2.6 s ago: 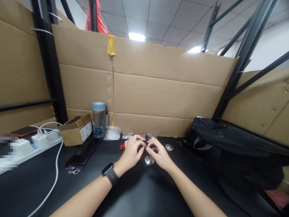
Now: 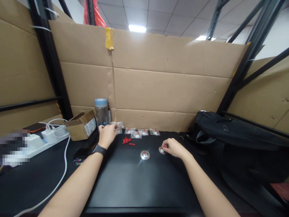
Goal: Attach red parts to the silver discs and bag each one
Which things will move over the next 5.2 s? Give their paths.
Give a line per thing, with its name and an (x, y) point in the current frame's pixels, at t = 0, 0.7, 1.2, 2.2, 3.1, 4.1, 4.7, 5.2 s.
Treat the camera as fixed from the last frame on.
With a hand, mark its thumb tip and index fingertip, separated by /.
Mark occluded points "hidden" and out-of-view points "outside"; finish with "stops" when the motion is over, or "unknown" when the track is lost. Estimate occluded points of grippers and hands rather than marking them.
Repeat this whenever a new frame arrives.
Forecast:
silver disc with red pin: (145, 155) (145, 155) (145, 155) (145, 155) hidden hidden (148, 141) (151, 139)
silver disc: (162, 150) (163, 151) (163, 151) (165, 152) (168, 151) (172, 142) stops
small clear plastic bag: (117, 125) (111, 120) (118, 129) (150, 142) (149, 141) (147, 139) (146, 142) (148, 143)
left hand: (117, 128)/(118, 129) (109, 122)/(111, 123) (115, 135)/(113, 134) (150, 152)/(152, 143) unknown
right hand: (165, 149)/(164, 150) (165, 150)/(163, 150) (164, 151)/(163, 150) (167, 151)/(165, 153) (171, 150)/(169, 149) (154, 138)/(154, 140) (152, 140)/(150, 135) (154, 141)/(154, 134)

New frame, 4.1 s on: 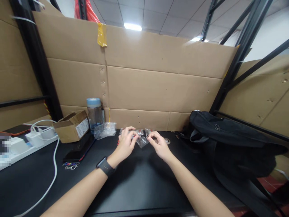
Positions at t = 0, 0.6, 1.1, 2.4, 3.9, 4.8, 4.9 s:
silver disc with red pin: hidden (143, 141) (146, 139) (153, 151) (149, 149) (142, 145) (143, 144)
small clear plastic bag: (142, 139) (140, 143) (143, 143) (147, 146) (143, 145) (145, 149) (146, 149)
left hand: (137, 136)/(138, 137) (140, 140)/(141, 141) (141, 141)/(143, 140) (149, 163)/(154, 157) (146, 163)/(152, 155) (144, 164)/(151, 161) (143, 162)/(147, 159)
right hand: (148, 138)/(149, 140) (147, 141)/(145, 135) (149, 141)/(148, 133) (157, 156)/(153, 151) (152, 150)/(149, 148) (148, 146)/(147, 142) (148, 148)/(147, 143)

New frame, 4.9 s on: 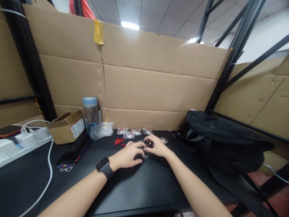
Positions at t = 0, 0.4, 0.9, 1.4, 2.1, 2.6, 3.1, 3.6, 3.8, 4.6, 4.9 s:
silver disc with red pin: (141, 143) (141, 145) (142, 144) (143, 147) (143, 148) (145, 138) (144, 136) stops
silver disc: (163, 140) (163, 140) (163, 140) (163, 140) (163, 140) (163, 140) (163, 140) (163, 140) (163, 140) (142, 138) (141, 139)
small clear plastic bag: (144, 149) (144, 150) (142, 142) (143, 147) (144, 148) (145, 138) (143, 136) stops
small red pin: (124, 145) (124, 145) (124, 145) (124, 145) (124, 145) (124, 145) (129, 148) (134, 150) (135, 150) (137, 142) (137, 143)
left hand: (141, 161)/(145, 159) (138, 152)/(138, 150) (137, 146)/(137, 143) (136, 151)/(142, 146) (140, 147)/(138, 150) (121, 143)/(123, 140) (129, 144)/(128, 146) (137, 149)/(135, 151) (136, 149)/(134, 151) (138, 140)/(137, 142) (137, 141)/(137, 142)
right hand: (146, 148)/(145, 142) (148, 150)/(146, 147) (147, 144)/(148, 141) (150, 148)/(144, 146) (146, 148)/(144, 145) (149, 140)/(147, 135) (153, 135)/(151, 133) (165, 144)/(161, 138) (164, 144)/(161, 138) (139, 146)/(139, 136) (138, 147)/(138, 138)

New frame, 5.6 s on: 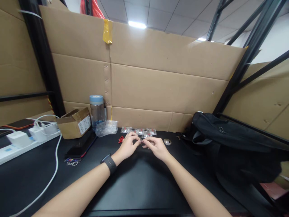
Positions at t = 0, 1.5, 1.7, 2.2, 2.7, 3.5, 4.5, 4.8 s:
silver disc: (144, 143) (135, 155) (130, 159) stops
silver disc: (167, 142) (167, 142) (167, 142) (167, 142) (167, 142) (167, 141) (157, 134) (145, 137)
small clear plastic bag: hidden hidden hidden hidden (116, 123) (155, 144) stops
small red pin: (142, 143) (139, 154) (130, 158) stops
left hand: (141, 141)/(140, 143) (140, 150)/(141, 149) (137, 146)/(139, 145) (104, 136)/(107, 132) (115, 126)/(117, 125) (126, 140)/(126, 142) (136, 137)/(136, 137) (142, 139)/(142, 139)
right hand: (144, 144)/(143, 143) (153, 145)/(152, 147) (153, 144)/(153, 146) (168, 133)/(174, 137) (167, 134)/(172, 131) (167, 145)/(163, 140) (154, 139)/(153, 133) (145, 144)/(146, 134)

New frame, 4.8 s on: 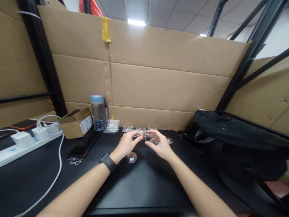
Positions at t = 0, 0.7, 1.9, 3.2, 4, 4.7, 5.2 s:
silver disc: (131, 157) (131, 157) (131, 157) (132, 157) (143, 139) (145, 139) (145, 150)
silver disc: (146, 136) (144, 137) (151, 148) (153, 149) hidden hidden hidden
small clear plastic bag: (154, 142) hidden hidden (151, 143) (153, 143) (151, 144) (148, 149)
small red pin: (131, 157) (131, 157) (131, 157) hidden (145, 142) (146, 142) (144, 145)
small red pin: (143, 137) (143, 138) (151, 147) hidden hidden hidden hidden
left hand: (143, 137)/(144, 138) (142, 138)/(143, 139) (132, 142)/(135, 141) (131, 153)/(131, 157) (145, 139)/(144, 140) (145, 142)/(144, 141) (142, 152)/(143, 150)
right hand: (147, 142)/(147, 133) (144, 144)/(145, 134) (155, 145)/(156, 148) (157, 146)/(159, 147) (158, 133)/(158, 138) (149, 141)/(149, 144) (148, 154)/(145, 148)

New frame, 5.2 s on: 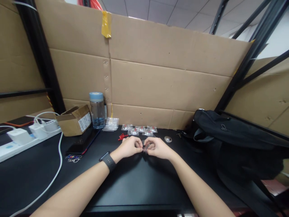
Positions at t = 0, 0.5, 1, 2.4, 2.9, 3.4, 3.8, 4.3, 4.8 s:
silver disc: (144, 149) (143, 150) (139, 153) (151, 147) (153, 145) (157, 145) (159, 141) (154, 145) (149, 145)
small clear plastic bag: (147, 148) (146, 147) (143, 145) (144, 142) (145, 143) (144, 143) (145, 143) stops
small red pin: (144, 143) (141, 146) (139, 149) hidden hidden hidden hidden hidden hidden
left hand: (142, 150)/(142, 149) (141, 150)/(141, 149) (135, 142)/(142, 140) (139, 149)/(143, 148) (140, 150)/(144, 148) (143, 153)/(147, 150) (143, 157)/(149, 153) (145, 158)/(151, 152) (145, 159)/(151, 152)
right hand: (147, 153)/(145, 147) (145, 158)/(144, 147) (143, 157)/(145, 154) (151, 143)/(149, 141) (155, 149)/(150, 141) (160, 149)/(155, 145) (160, 147)/(156, 143) (153, 149)/(151, 145) (152, 147)/(151, 144)

